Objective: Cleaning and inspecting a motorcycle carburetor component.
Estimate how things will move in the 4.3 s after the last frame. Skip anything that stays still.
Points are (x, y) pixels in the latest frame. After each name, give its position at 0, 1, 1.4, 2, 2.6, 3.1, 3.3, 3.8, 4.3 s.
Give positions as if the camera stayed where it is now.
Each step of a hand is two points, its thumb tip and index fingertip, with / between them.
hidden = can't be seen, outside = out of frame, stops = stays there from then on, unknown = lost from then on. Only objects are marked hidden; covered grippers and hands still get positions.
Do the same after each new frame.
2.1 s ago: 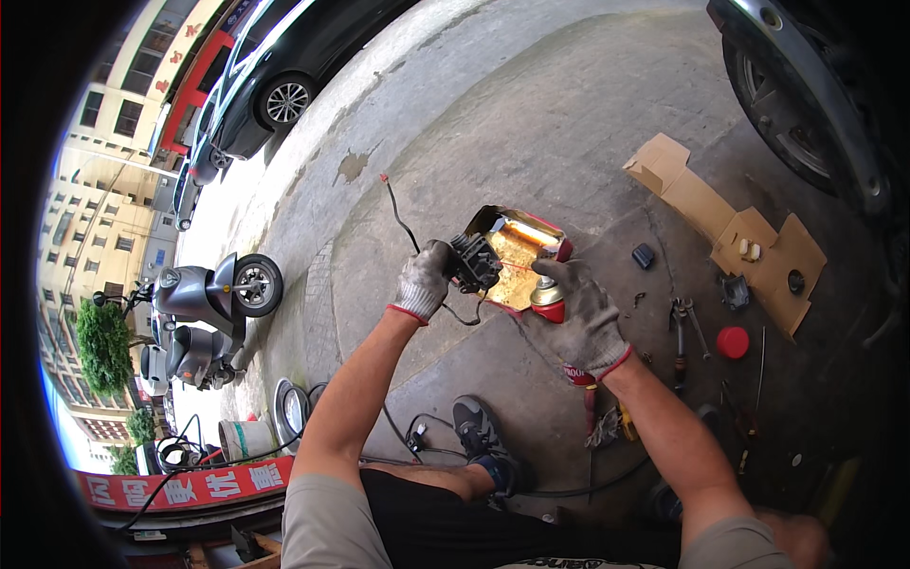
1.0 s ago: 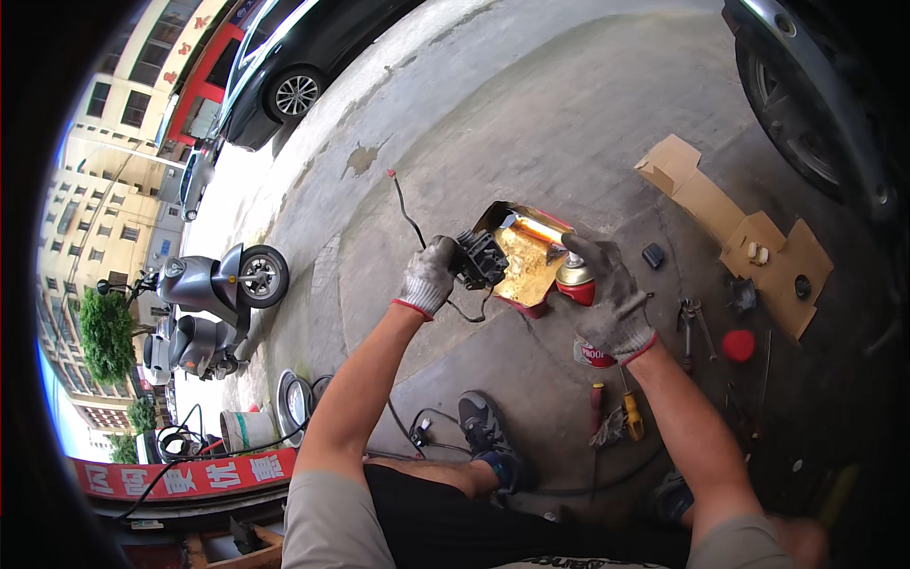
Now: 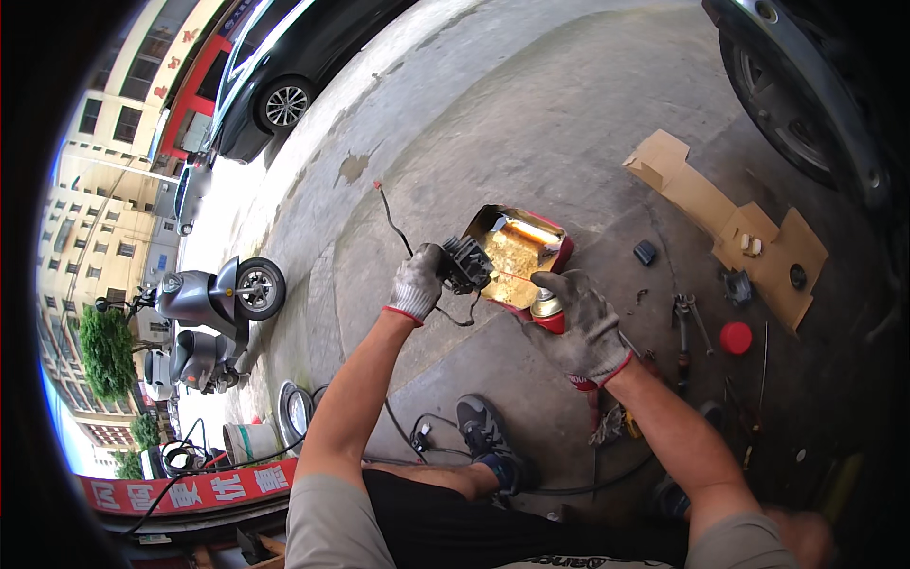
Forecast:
red spray can with straw: (553, 321) (545, 319) (543, 315) (557, 314) (552, 326) (533, 317) (541, 310) stops
right hand: (536, 329)/(540, 280) (528, 322)/(535, 271) (524, 320)/(529, 269) (535, 320)/(542, 271) (536, 331)/(543, 283) (517, 323)/(521, 269) (519, 313)/(527, 263) (523, 308)/(532, 259) (526, 316)/(533, 264)

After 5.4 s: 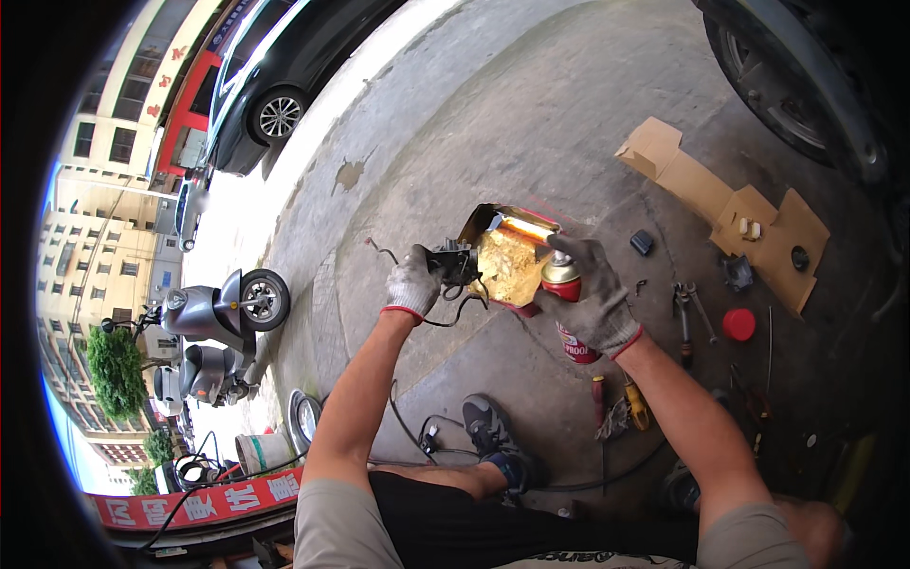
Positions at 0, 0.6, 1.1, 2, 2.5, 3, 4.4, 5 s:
dark metal carburetor with hoses: (451, 266) (432, 244) (433, 244) (439, 242) (432, 243) (437, 243) (431, 241) (422, 235)
red spray can with straw: (566, 296) (581, 291) (521, 311) (521, 316) (512, 311) (515, 306) (522, 314) (509, 313)
left hand: (440, 269)/(424, 261) (418, 253)/(410, 258) (417, 251)/(423, 262) (418, 249)/(410, 256) (420, 257)/(429, 262) (429, 258)/(437, 265) (417, 252)/(410, 257) (418, 244)/(423, 254)
right hand: (554, 286)/(575, 233) (559, 282)/(586, 230) (502, 316)/(513, 264) (501, 321)/(511, 270) (493, 317)/(506, 265) (499, 308)/(512, 257) (505, 321)/(513, 271) (493, 321)/(507, 268)

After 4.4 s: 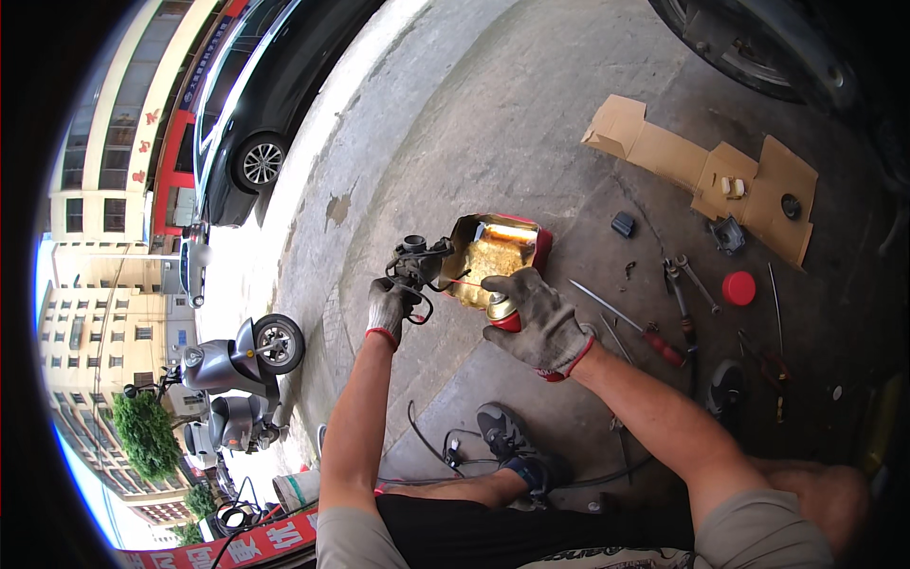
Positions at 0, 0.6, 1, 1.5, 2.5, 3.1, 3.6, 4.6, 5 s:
red spray can with straw: (508, 320) (492, 323) (503, 322) (492, 323) (489, 315) (494, 311) (497, 306) (484, 313) (493, 308)
left hand: (405, 276)/(401, 281) (406, 268)/(413, 276) (418, 265)/(418, 254) (417, 274)/(425, 274) (417, 273)/(429, 282) (419, 275)/(429, 282) (419, 278)/(432, 282) (432, 276)/(437, 269) (432, 269)/(431, 253)
right hand: (493, 330)/(491, 280) (479, 333)/(480, 279) (485, 331)/(486, 280) (478, 337)/(476, 284) (476, 321)/(476, 268) (480, 319)/(478, 270) (481, 315)/(483, 263) (475, 318)/(469, 269) (475, 317)/(477, 263)

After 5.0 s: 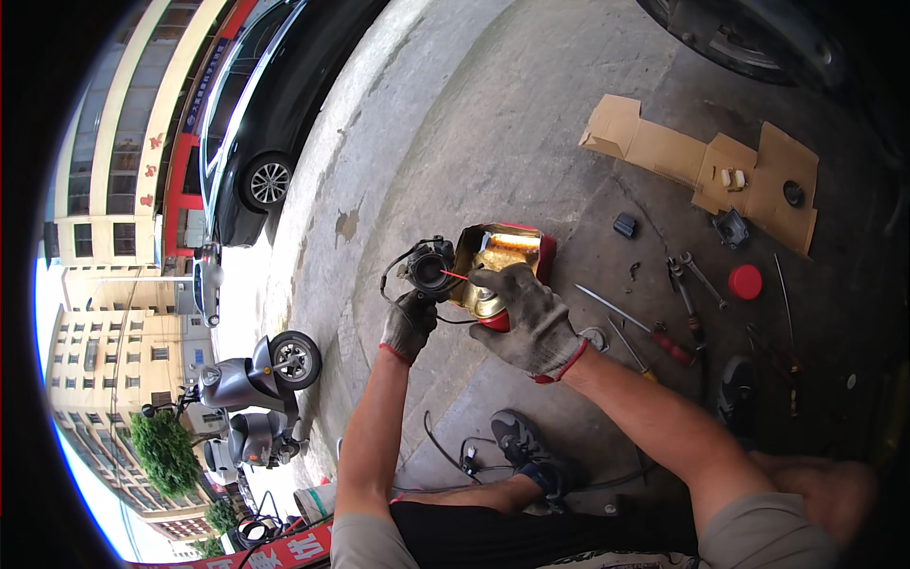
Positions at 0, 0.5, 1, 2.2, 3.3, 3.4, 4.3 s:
left hand: (438, 282)/(436, 266) (426, 289)/(434, 286) (423, 287)/(435, 292) (420, 285)/(428, 296) (435, 293)/(445, 295) (433, 293)/(443, 295) (424, 291)/(433, 298)
right hand: (479, 327)/(476, 276) (480, 329)/(473, 279) (480, 324)/(477, 273) (501, 333)/(497, 286) (485, 335)/(478, 286) (492, 331)/(487, 284) (492, 328)/(487, 282)

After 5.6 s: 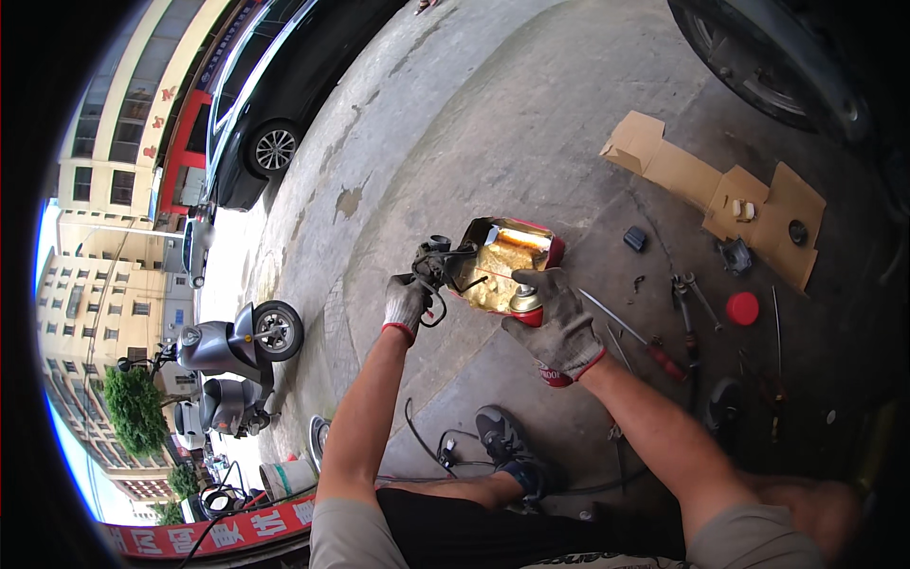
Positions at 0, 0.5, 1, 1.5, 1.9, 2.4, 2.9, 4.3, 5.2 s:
dark metal carburetor with hoses: (435, 263) (437, 266) (434, 270) (441, 271) (447, 273) (431, 269) (431, 271) (456, 263) (462, 275)
red spray can with straw: (530, 314) (539, 316) (520, 317) (527, 314) (524, 321) (629, 248) (675, 233) stops
air blow gun with black hose: (682, 303) (682, 303) (682, 303) (682, 303) (682, 303) (682, 303) (682, 303) (492, 264) (483, 265)
left hand: (429, 272)/(428, 284) (425, 279)/(409, 282) (421, 285)/(407, 281) (424, 284)/(410, 279) (430, 286)/(416, 280) (416, 283)/(404, 278) (416, 284)/(404, 278) (436, 275)/(427, 270) (440, 285)/(434, 278)
right hand: (509, 328)/(514, 282) (516, 327)/(521, 278) (506, 321)/(509, 272) (507, 325)/(510, 278) (509, 323)/(512, 274) (622, 238)/(645, 193) (675, 227)/(707, 192) (489, 270)/(504, 260) (478, 271)/(493, 257)

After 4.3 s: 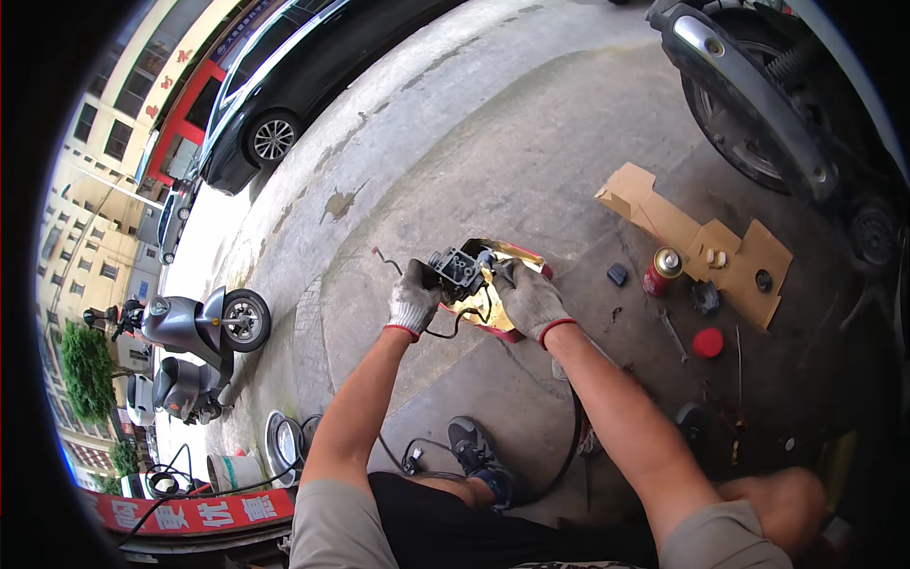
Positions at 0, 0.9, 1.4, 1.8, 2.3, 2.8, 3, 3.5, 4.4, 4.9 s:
dark metal carburetor with hoses: (455, 273) (459, 286) (458, 287) (457, 286) (447, 275) (443, 274) (443, 274) (445, 275) (442, 274) (436, 273)
air blow gun with black hose: (503, 272) (492, 273) (490, 277) (506, 272) (496, 295) (496, 289) (494, 290) (496, 282) (489, 282) (481, 290)
right hand: (493, 280)/(504, 275) (481, 280)/(494, 272) (477, 289)/(486, 277) (490, 290)/(501, 280) (492, 303)/(499, 288) (489, 300)/(499, 286) (488, 301)/(499, 286) (487, 293)/(499, 279) (479, 289)/(489, 269) (474, 296)/(484, 278)

